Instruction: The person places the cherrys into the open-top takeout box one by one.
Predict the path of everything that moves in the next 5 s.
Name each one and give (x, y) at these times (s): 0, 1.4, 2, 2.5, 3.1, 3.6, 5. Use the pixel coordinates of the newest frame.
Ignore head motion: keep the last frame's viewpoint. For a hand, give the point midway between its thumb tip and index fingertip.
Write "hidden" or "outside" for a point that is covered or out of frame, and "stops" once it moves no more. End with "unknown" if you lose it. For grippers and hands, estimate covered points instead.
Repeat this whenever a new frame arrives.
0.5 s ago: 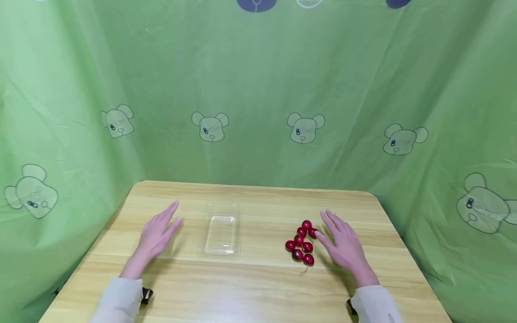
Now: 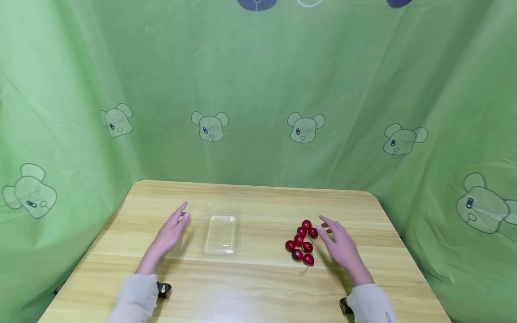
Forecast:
left hand: (201, 206) (216, 215) stops
right hand: (330, 220) (327, 235) (323, 238) (323, 238) (325, 236) (326, 232) (329, 222)

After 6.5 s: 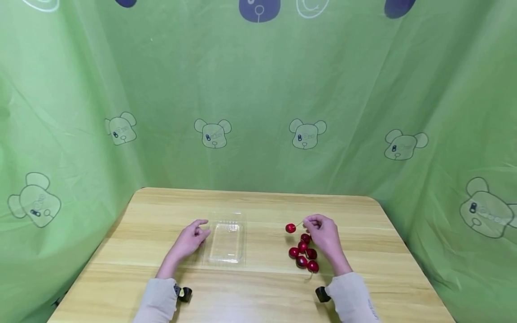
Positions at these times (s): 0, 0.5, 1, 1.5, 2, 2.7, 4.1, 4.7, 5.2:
red cherry with stem: (291, 228) (282, 227) (275, 225) (262, 223) (249, 222) (236, 220) stops
right hand: (316, 220) (308, 218) (300, 216) (287, 214) (273, 212) (261, 210) stops

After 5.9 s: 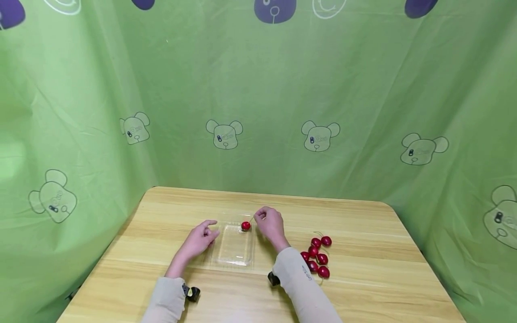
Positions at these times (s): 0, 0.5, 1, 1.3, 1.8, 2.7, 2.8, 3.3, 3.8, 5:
red cherry with stem: (326, 241) (326, 241) (326, 241) (326, 241) (326, 241) (326, 241) (326, 241) (326, 241) (325, 242) (311, 228)
right hand: (268, 215) (269, 215) (272, 213) (280, 214) (312, 216) (329, 225) (329, 225) (328, 230) (328, 228) (327, 214)

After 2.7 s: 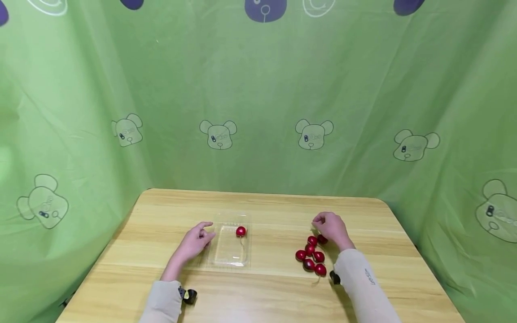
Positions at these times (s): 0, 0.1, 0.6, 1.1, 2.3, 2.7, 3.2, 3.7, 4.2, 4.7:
red cherry with stem: (322, 240) (322, 240) (322, 240) (321, 240) (306, 227) (304, 223) (298, 218) (295, 215) (288, 214) (282, 214)
right hand: (325, 223) (324, 223) (324, 228) (324, 226) (323, 212) (323, 210) (320, 208) (319, 207) (313, 207) (307, 207)

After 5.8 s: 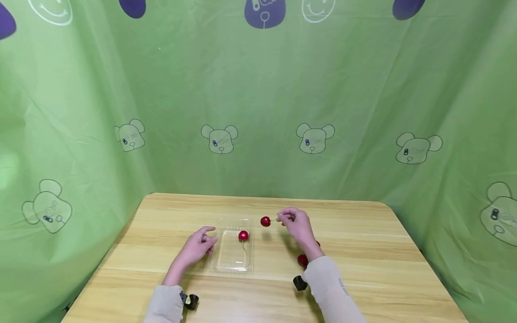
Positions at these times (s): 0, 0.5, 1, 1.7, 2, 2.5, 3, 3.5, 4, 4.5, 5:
red cherry with stem: (265, 221) (258, 223) (250, 224) (242, 228) stops
right hand: (291, 213) (283, 215) (275, 217) (267, 219) (263, 220) (260, 221) (257, 222) (254, 223) (255, 224) (257, 224) (267, 221)

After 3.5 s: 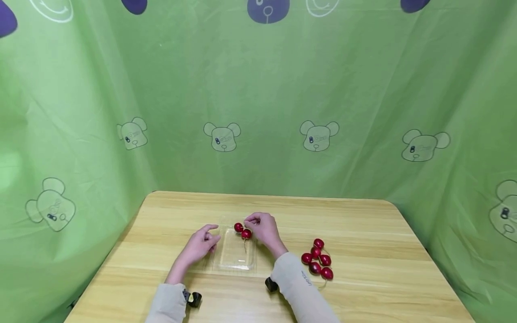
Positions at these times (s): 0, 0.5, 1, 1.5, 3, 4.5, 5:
right hand: (257, 222) (258, 222) (260, 222) (270, 220) (343, 241) (342, 252) (342, 253)

